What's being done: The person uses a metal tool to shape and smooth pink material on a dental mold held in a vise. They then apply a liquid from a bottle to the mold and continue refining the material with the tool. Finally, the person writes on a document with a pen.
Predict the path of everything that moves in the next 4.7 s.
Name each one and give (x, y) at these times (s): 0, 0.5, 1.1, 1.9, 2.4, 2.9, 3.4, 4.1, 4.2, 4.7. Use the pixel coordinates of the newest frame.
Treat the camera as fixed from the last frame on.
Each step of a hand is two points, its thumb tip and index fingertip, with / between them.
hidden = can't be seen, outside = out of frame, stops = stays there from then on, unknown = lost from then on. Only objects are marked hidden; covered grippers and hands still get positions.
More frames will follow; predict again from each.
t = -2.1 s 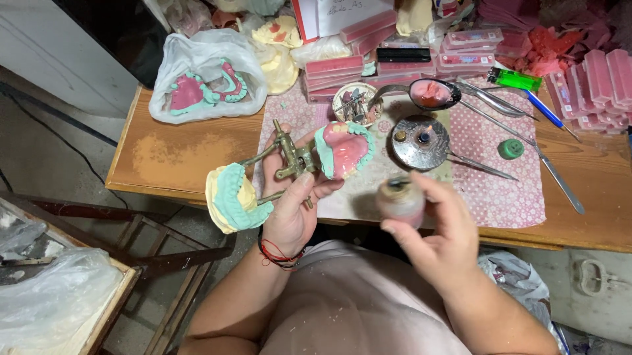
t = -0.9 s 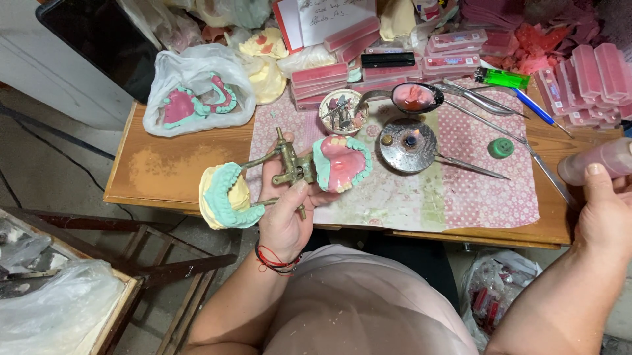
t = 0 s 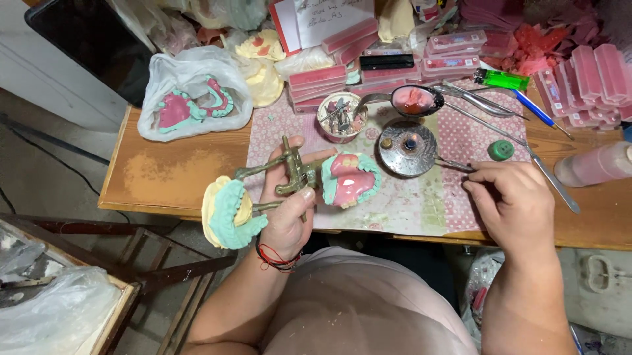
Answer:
metal wax carving tool: (469, 170) (479, 172) (467, 170) (465, 171) (469, 192) (412, 217) (404, 216) (391, 215) (391, 215) (476, 162)
left hand: (311, 189)/(299, 141) (310, 176)/(306, 138) (311, 177)/(309, 140) stops
right hand: (467, 179)/(472, 181) (499, 184)/(469, 168) (461, 166)/(452, 153) (476, 168)/(458, 161) (477, 190)/(462, 184) (418, 232)/(400, 214) (406, 231)/(392, 211) (391, 236)/(379, 211) (390, 237)/(379, 211) (479, 166)/(469, 150)

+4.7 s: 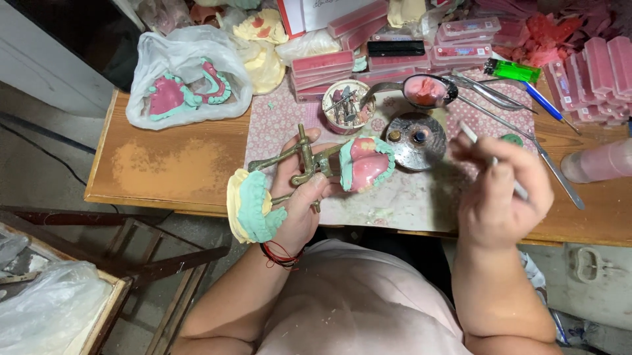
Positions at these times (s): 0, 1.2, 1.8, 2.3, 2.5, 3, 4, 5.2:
plastic bottle of pink liquid: (599, 163) (599, 163) (599, 163) (599, 163) (599, 163) (599, 163) (599, 163) (616, 170)
metal wax carving tool: (491, 158) (424, 212) (401, 213) (441, 216) (503, 152) (495, 139) (484, 168) (477, 168)
right hand: (501, 163)/(487, 145) (424, 222)/(413, 207) (403, 230)/(388, 210) (444, 233)/(425, 209) (512, 155)/(503, 139) (491, 143)/(489, 129) (489, 171)/(489, 168) (596, 158)/(625, 151)

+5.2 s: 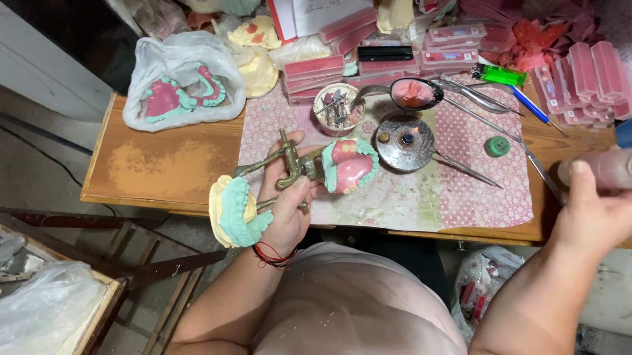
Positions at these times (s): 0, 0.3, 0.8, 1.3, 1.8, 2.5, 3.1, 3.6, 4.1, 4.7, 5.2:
brass articulator with dental molds: (293, 166) (293, 167) (292, 170) (286, 169) (286, 164) (289, 166) (281, 181) (253, 226) (227, 240) (214, 227) (172, 231)
plastic bottle of pink liquid: (598, 171) (453, 195) (390, 205) (392, 209) (366, 216) (604, 164) (583, 159) stops
left hand: (304, 178)/(298, 136) (307, 177)/(298, 136) (308, 180)/(298, 138) (300, 179)/(297, 138) (296, 176)/(293, 137) (298, 176)/(294, 135) (316, 199)/(270, 149) (316, 194)/(235, 198) (231, 227)/(232, 157) (221, 191)/(231, 180) (228, 252)/(201, 179)
right hand: (580, 160)/(607, 153) (425, 217)/(464, 176) (369, 225)/(400, 184) (373, 231)/(403, 188) (345, 233)/(372, 189) (584, 163)/(620, 149) (522, 208)/(517, 221) (334, 311)/(290, 237) (313, 317)/(292, 239) (249, 260)/(254, 207) (227, 256)/(233, 200)

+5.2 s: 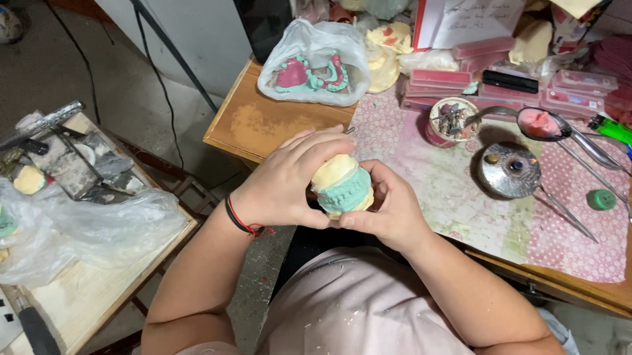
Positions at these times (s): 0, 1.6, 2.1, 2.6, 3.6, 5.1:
brass articulator with dental molds: (339, 180) hidden hidden hidden (244, 94) (244, 94)
paper sheet with handwritten grid: hidden outside outside outside (365, 147) (375, 140)
right hand: (343, 221)/(349, 176) outside outside outside (603, 125)/(605, 114) outside

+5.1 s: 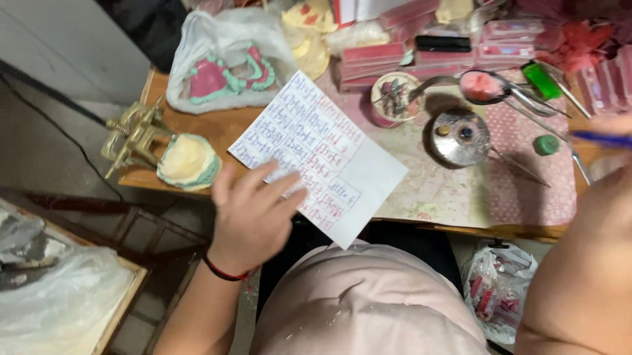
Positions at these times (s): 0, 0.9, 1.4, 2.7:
paper sheet with handwritten grid: (318, 158) (299, 149) stops
blue pen with white cap: (602, 139) (423, 203) stops
left hand: (285, 200)/(304, 196) (319, 199)/(333, 192) (315, 195)/(331, 191) (325, 196)/(331, 192)
right hand: outside/(588, 122) (338, 181)/(352, 186) (341, 180)/(357, 187) (347, 173)/(363, 183)

